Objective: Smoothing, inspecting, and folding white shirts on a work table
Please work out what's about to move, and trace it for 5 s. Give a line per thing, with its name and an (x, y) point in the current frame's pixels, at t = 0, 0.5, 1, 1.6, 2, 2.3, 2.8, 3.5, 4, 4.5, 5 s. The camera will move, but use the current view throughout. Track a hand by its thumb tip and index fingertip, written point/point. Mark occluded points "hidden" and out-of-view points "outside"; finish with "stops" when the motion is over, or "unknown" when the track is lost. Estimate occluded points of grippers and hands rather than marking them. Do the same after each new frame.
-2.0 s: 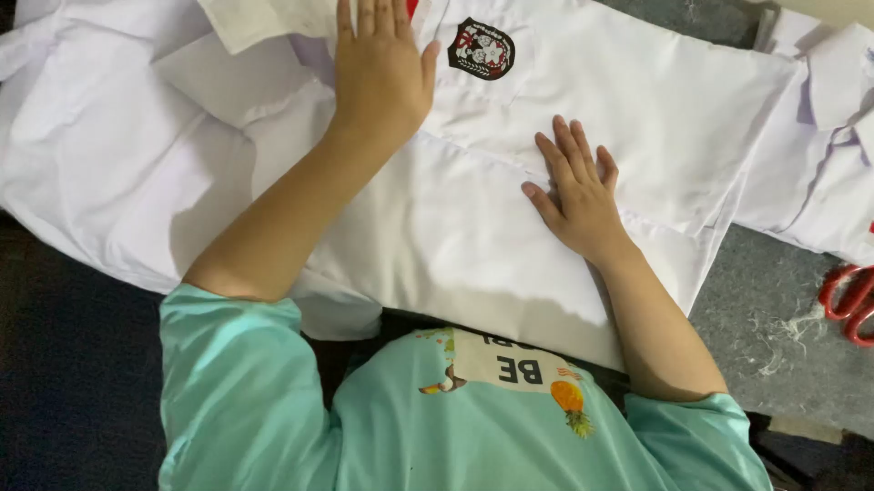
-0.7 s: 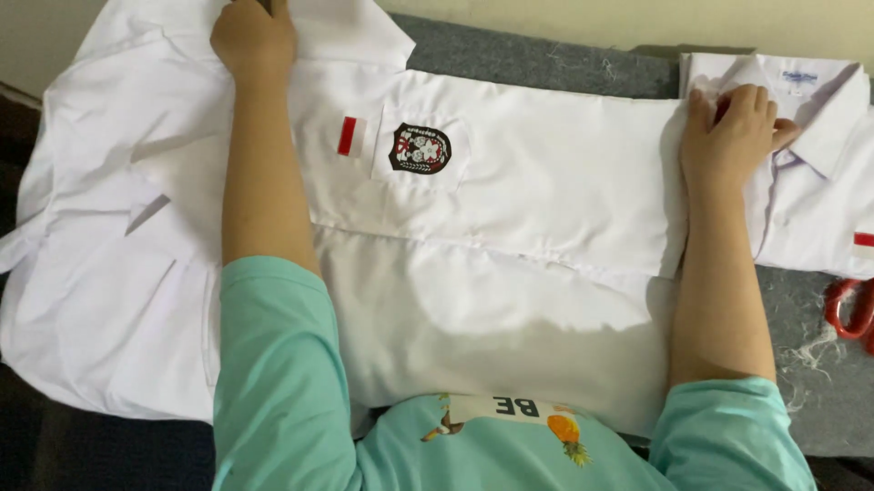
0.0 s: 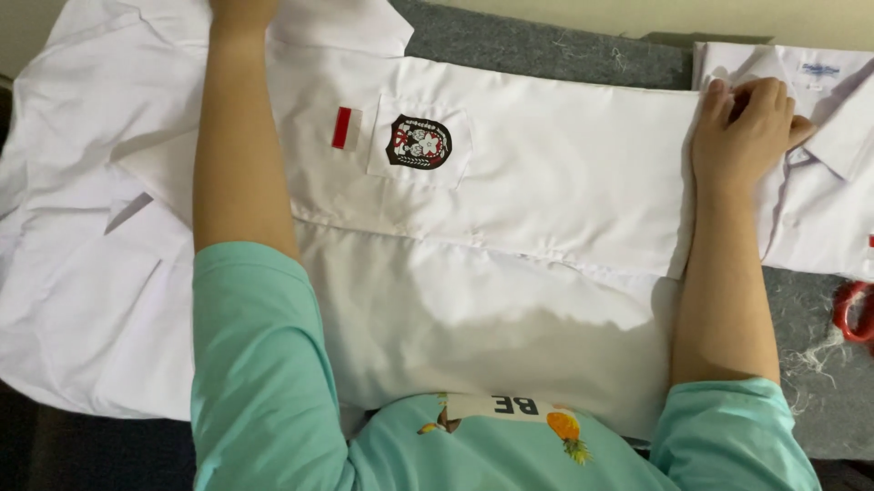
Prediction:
right hand: (724, 84)/(737, 99) (724, 82)/(733, 100) (722, 85)/(730, 105) (673, 77)/(690, 70) (373, 62)/(352, 30) (375, 34)/outside (428, 17)/(412, 3) (357, 8)/(355, 16) outside/(477, 7) (407, 16)/(401, 7) (461, 8)/(490, 18)

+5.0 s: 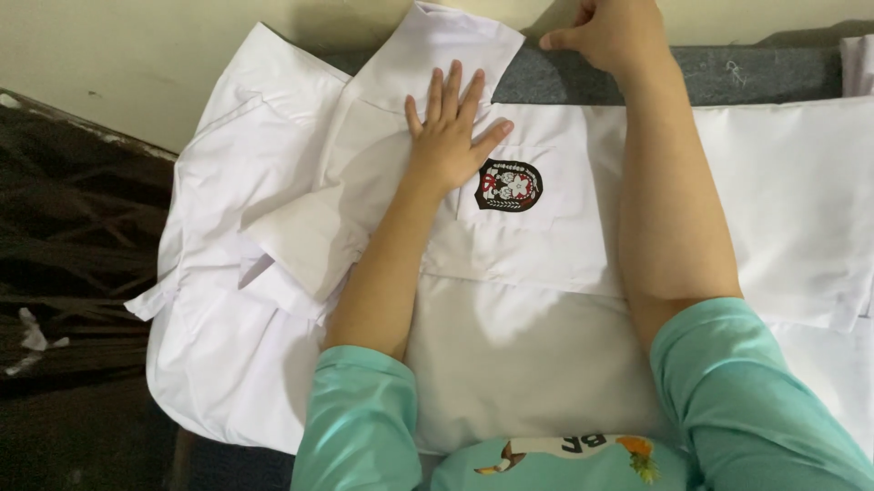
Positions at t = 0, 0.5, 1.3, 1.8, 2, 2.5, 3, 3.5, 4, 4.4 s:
white short-sleeved shirt with crest and flag patch: (527, 284) (527, 284) (527, 284) (527, 284) (527, 284) (538, 276) (562, 294) (573, 281) (572, 271) (567, 247)
left hand: (507, 122)/(479, 71) (507, 121)/(478, 70) (492, 110)/(475, 70) (345, 301)/(284, 265) (322, 373)/(288, 358) (328, 374)/(315, 358) (330, 374)/(320, 390) (358, 446)/(361, 428) outside/(387, 448) (367, 481)/(385, 445)

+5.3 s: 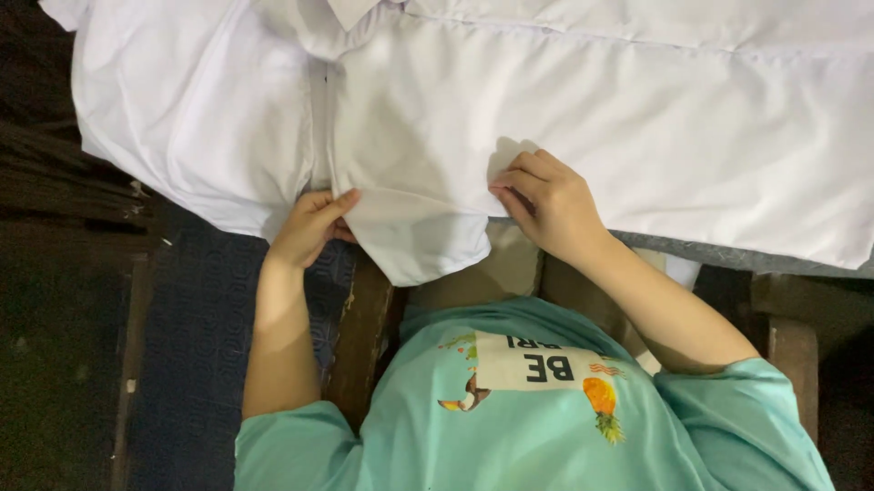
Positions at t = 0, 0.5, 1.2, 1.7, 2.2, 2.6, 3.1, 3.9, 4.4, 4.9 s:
white short-sleeved shirt with crest and flag patch: (580, 41) (586, 42) (591, 55) (579, 62) (582, 56) (585, 60) (586, 64) stops
left hand: (359, 189)/(363, 208) (277, 146)/(278, 168) (370, 56)/outside outside outside outside outside outside outside outside
right hand: (502, 191)/(501, 189) (773, 58)/(777, 83) (405, 26)/(410, 19) (398, 22)/(403, 0) outside (395, 13)/(400, 3) (395, 3)/outside outside (397, 6)/(410, 3) (399, 7)/outside

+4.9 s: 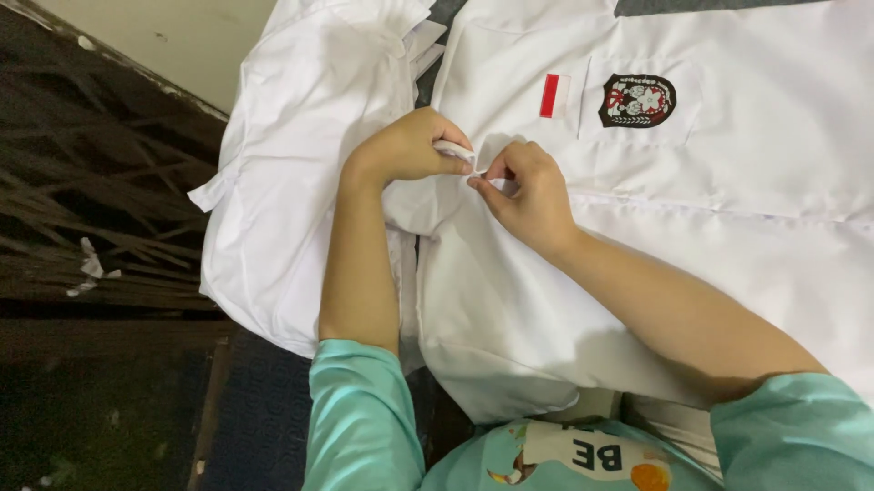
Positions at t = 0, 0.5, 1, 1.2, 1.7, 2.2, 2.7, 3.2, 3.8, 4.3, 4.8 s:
right hand: (475, 185)/(490, 179) (475, 181)/(488, 179) (475, 179)/(481, 175) (480, 178)/(483, 175) (483, 181)/(482, 178) (475, 176)/(477, 183) (474, 172)/(481, 181) (486, 167)/(480, 179) (472, 175)/(472, 174) (470, 173)/(467, 164) (470, 170)/(474, 171)

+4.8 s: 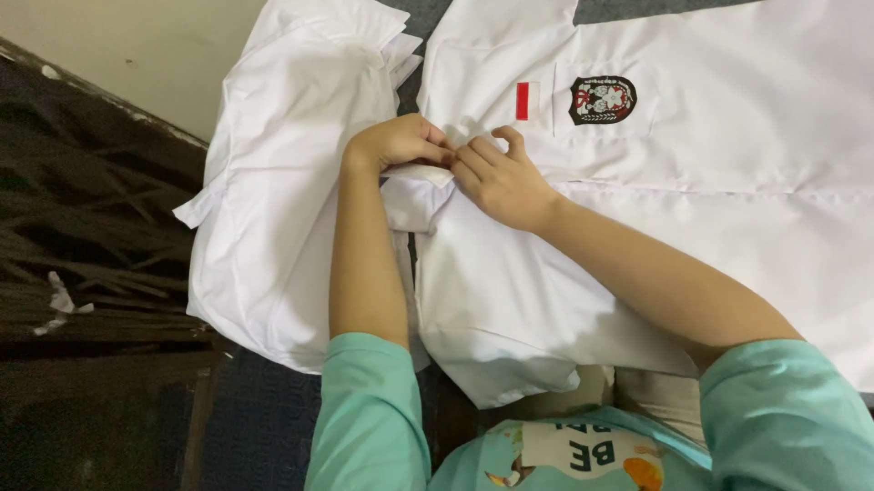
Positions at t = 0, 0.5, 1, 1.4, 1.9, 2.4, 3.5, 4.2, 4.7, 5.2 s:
left hand: (457, 158)/(459, 160) (453, 157)/(454, 162) (453, 155)/(455, 160) (448, 158)/(453, 160) (447, 163)/(454, 163) (378, 161)/(374, 145) (401, 158)/(411, 162) (408, 183)/(408, 181) (390, 188)/(373, 218) (439, 240)/(429, 257)
right hand: (456, 168)/(460, 169) (456, 166)/(459, 170) (459, 158)/(459, 166) (462, 160)/(464, 159) (459, 173)/(464, 174) (459, 183)/(468, 172) (455, 173)/(454, 170) (472, 192)/(471, 138) (470, 200)/(475, 126) (543, 112)/(535, 115)

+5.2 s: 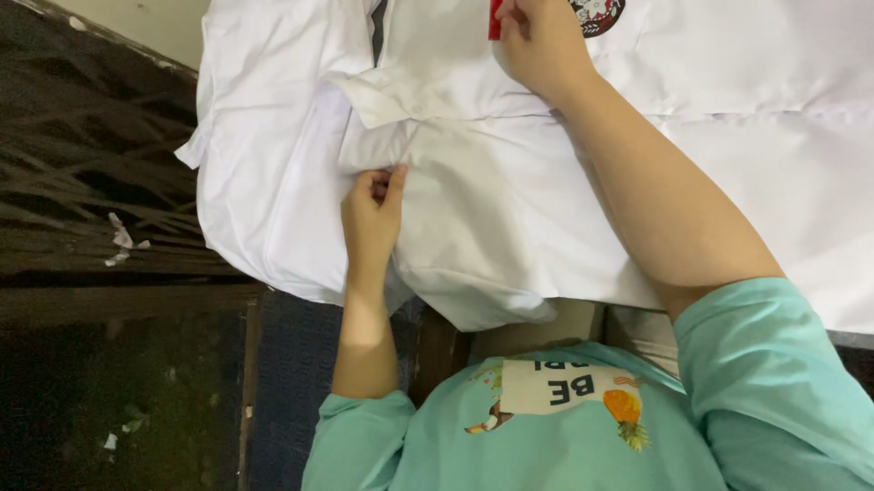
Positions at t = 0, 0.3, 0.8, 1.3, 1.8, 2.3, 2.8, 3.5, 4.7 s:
left hand: (403, 171)/(397, 190) (379, 184)/(378, 215) (388, 215)/(387, 233) (459, 142)/(489, 121) (460, 130)/(468, 103) (390, 110)/(396, 97) (484, 127)/(492, 110) (495, 107)/(497, 98) (490, 103)/(490, 101)
right hand: (514, 27)/(505, 31) (513, 33)/(501, 32) (497, 57)/(490, 51) (495, 129)/(505, 125) (492, 140)/(498, 130) (496, 139)/(502, 132) (491, 144)/(495, 133) (492, 129)/(502, 118) (501, 111)/(508, 113)

